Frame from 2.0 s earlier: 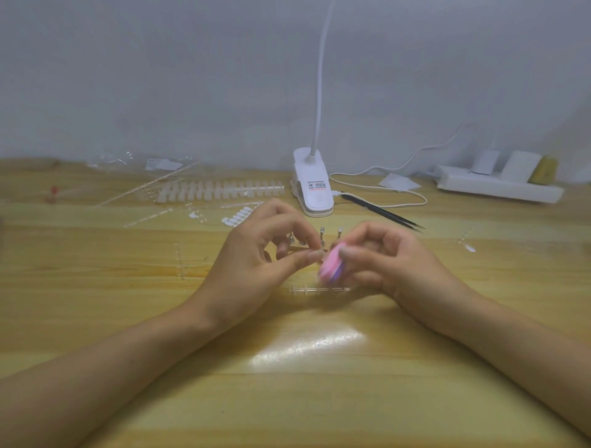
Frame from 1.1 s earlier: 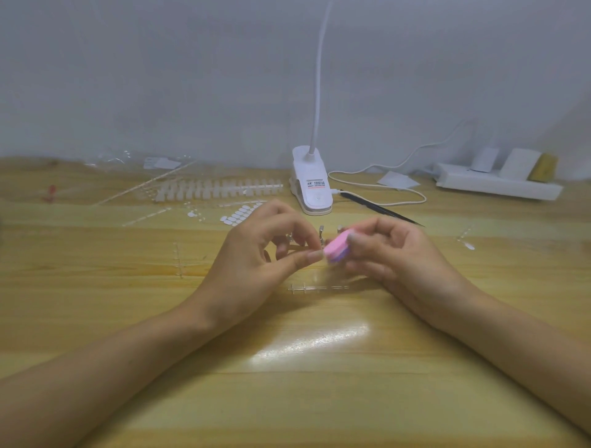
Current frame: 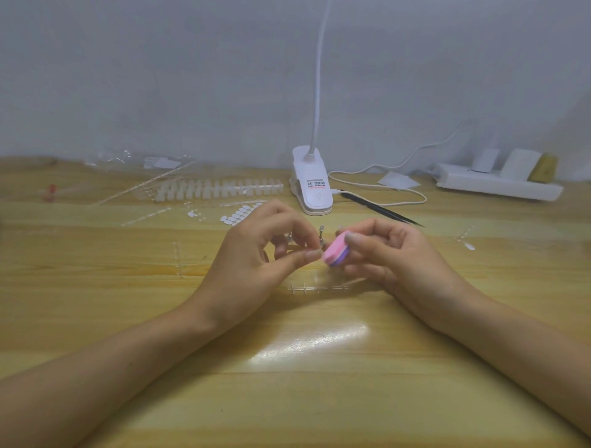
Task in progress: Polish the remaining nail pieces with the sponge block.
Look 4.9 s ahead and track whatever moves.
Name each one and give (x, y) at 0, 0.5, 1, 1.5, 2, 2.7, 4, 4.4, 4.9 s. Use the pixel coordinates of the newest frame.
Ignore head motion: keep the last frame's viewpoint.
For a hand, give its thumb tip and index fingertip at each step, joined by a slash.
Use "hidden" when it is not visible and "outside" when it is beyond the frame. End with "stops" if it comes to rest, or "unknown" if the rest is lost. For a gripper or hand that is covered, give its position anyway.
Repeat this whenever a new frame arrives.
pink and purple sponge block: (337, 249) (334, 256) (321, 283) (338, 258) (343, 244) (338, 248) (322, 276) stops
right hand: (343, 244)/(335, 244) (345, 242)/(338, 242) (326, 265)/(323, 265) (344, 245)/(336, 248) (348, 238)/(338, 239) (348, 240)/(339, 241) (334, 260)/(327, 255) (337, 257)/(328, 251) (333, 261)/(324, 256)

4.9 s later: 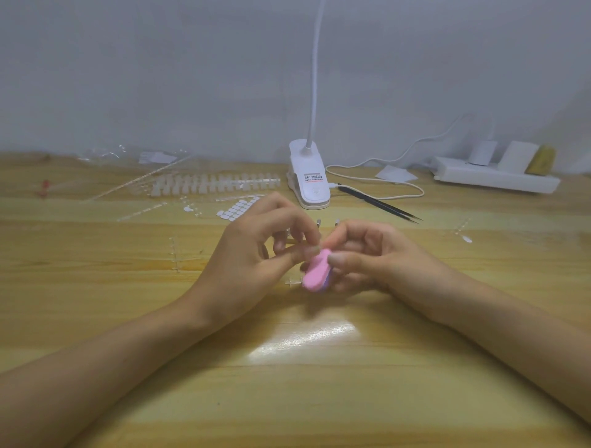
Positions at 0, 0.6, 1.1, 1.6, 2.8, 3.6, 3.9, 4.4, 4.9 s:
pink and purple sponge block: (318, 271) (331, 248) (326, 267) (322, 275) (326, 272) (317, 279) (327, 254) (333, 250) (373, 284)
clear nail tip: (319, 247) (320, 246) (320, 246) (320, 247) (321, 247) (322, 248) (322, 250) (321, 247) (304, 225)
left hand: (323, 250)/(319, 251) (325, 250)/(318, 250) (322, 249)/(318, 249) (321, 251)/(318, 250) (322, 254)/(319, 253) (320, 253)/(320, 250) (319, 251)/(320, 253) (319, 249)/(320, 252) (309, 225)/(306, 233)
right hand: (330, 254)/(322, 249) (339, 241)/(330, 237) (334, 250)/(325, 248) (332, 252)/(324, 251) (332, 250)/(324, 252) (330, 256)/(326, 252) (338, 244)/(332, 241) (345, 234)/(335, 231) (377, 280)/(366, 253)

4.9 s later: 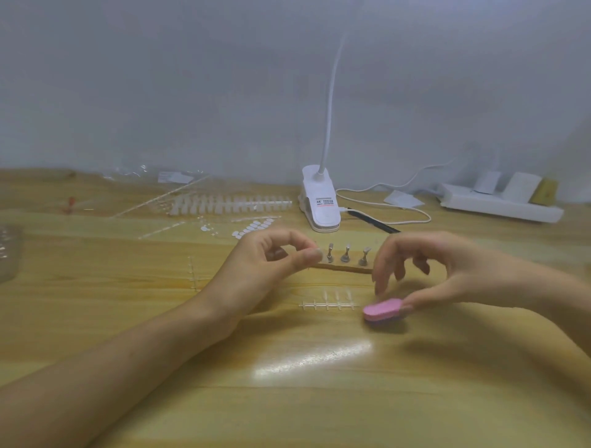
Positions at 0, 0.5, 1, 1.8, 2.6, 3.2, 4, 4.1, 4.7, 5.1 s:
pink and purple sponge block: (384, 310) (388, 325) stops
clear nail tip: (319, 251) (320, 213) (317, 242) (308, 250) (310, 246) hidden hidden hidden hidden hidden
clear nail tip: (326, 295) (326, 295) hidden hidden hidden hidden (345, 291) (337, 289) (316, 271) (329, 279)
clear plastic nail tip strip: (328, 305) (328, 305) (328, 305) (328, 305) (328, 305) (334, 307) (340, 303) (337, 296) (330, 299) (333, 307)
left hand: (325, 252)/(322, 259) (325, 209)/(334, 220) (321, 267)/(316, 212) (319, 259)/(312, 214) (317, 259)/(312, 208) (334, 299)/(328, 281) (325, 287)/(324, 298) (335, 282)/(332, 287) (316, 271)/(302, 277) (332, 282)/(324, 283)
right hand: (388, 306)/(378, 280) (319, 221)/(319, 209) (315, 247)/(319, 244) (307, 254)/(308, 248) (328, 218)/(326, 214) (338, 310)/(340, 289) (341, 302)/(334, 267) (341, 298)/(332, 266) (339, 298)/(343, 284) (364, 305)/(369, 291)

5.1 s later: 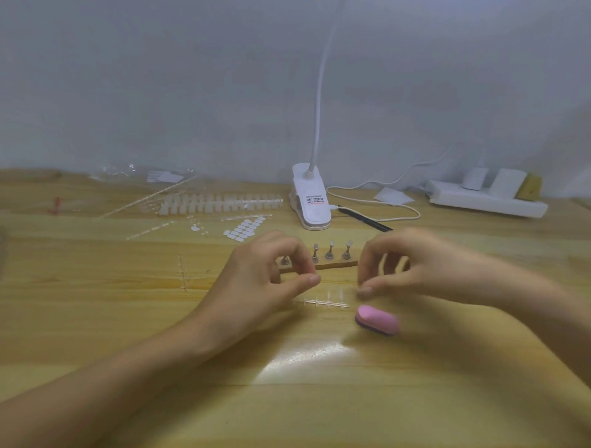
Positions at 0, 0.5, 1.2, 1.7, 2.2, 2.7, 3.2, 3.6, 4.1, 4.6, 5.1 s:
pink and purple sponge block: (377, 320) (348, 268) (332, 273) (345, 257) (344, 258) (338, 269) (332, 283) (341, 267) (331, 279) (327, 284) (332, 270)
clear nail tip: (318, 276) (326, 268) (325, 261) (327, 261) (327, 262) (326, 262) (327, 266) (328, 266) (326, 263) stops
left hand: (321, 278)/(312, 280) (331, 272)/(317, 278) (329, 266)/(317, 269) (326, 264)/(320, 268) (327, 264)/(319, 264) (328, 265)/(322, 267) (332, 267)/(323, 269) (332, 269)/(324, 271) (329, 269)/(323, 271) stops
right hand: (352, 301)/(358, 287) (340, 269)/(332, 258) (334, 268)/(331, 266) (340, 258)/(337, 258) (334, 257)/(336, 255) (328, 266)/(335, 265) (320, 272)/(336, 269) (332, 260)/(340, 262) (324, 270)/(332, 269) (325, 272)/(328, 275) (326, 261)/(335, 264)

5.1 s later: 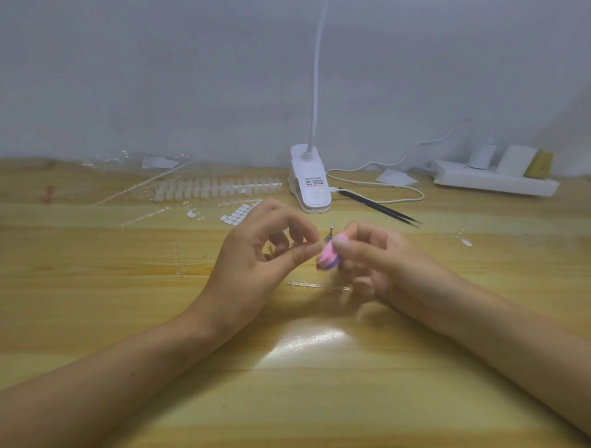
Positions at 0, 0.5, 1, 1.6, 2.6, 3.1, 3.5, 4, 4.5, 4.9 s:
pink and purple sponge block: (331, 252) (337, 247) (346, 246) (327, 270) (337, 244) (331, 261) (339, 244) (372, 257) (387, 269) (387, 269)
clear nail tip: (323, 243) (326, 245) (334, 256) (325, 244) (325, 246) (325, 246) (329, 249) (320, 242) (326, 246) (327, 203)
left hand: (328, 247)/(318, 250) (331, 249)/(321, 253) (339, 256)/(326, 260) (332, 245)/(318, 250) (330, 248)/(321, 250) (331, 248)/(320, 251) (334, 253)/(325, 255) (323, 240)/(315, 249) (332, 246)/(324, 256) (322, 222)/(311, 185)
right hand: (325, 242)/(334, 246) (329, 237)/(339, 245) (330, 238)/(344, 244) (321, 257)/(330, 260) (335, 238)/(336, 245) (329, 251)/(337, 253) (337, 239)/(341, 245) (364, 250)/(376, 248) (327, 266)/(319, 242) (325, 209)/(327, 200)

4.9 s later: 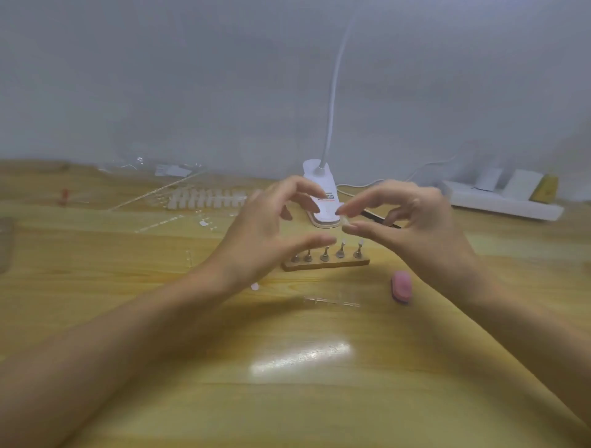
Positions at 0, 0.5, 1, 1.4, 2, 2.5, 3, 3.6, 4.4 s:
clear nail tip: (343, 220) (323, 244) (322, 246) (322, 241) (316, 240) (316, 240) (316, 240) (316, 240) hidden
clear nail tip: (341, 294) (341, 294) (341, 294) (341, 294) (341, 294) hidden hidden (340, 294) (336, 274)
left hand: (337, 239)/(327, 202) (336, 251)/(325, 216) (335, 252)/(325, 217) (332, 253)/(325, 217) (318, 255)/(316, 212) (322, 249)/(312, 196) (333, 294)/(323, 289) (349, 305)/(333, 297) (336, 281)/(329, 272)
right hand: (341, 226)/(343, 217) (324, 250)/(324, 247) (322, 253)/(323, 248) (325, 242)/(322, 238) (356, 258)/(355, 257) (337, 305)/(337, 285) (338, 297)/(344, 289) (341, 286)/(347, 293) (341, 278)/(325, 282)

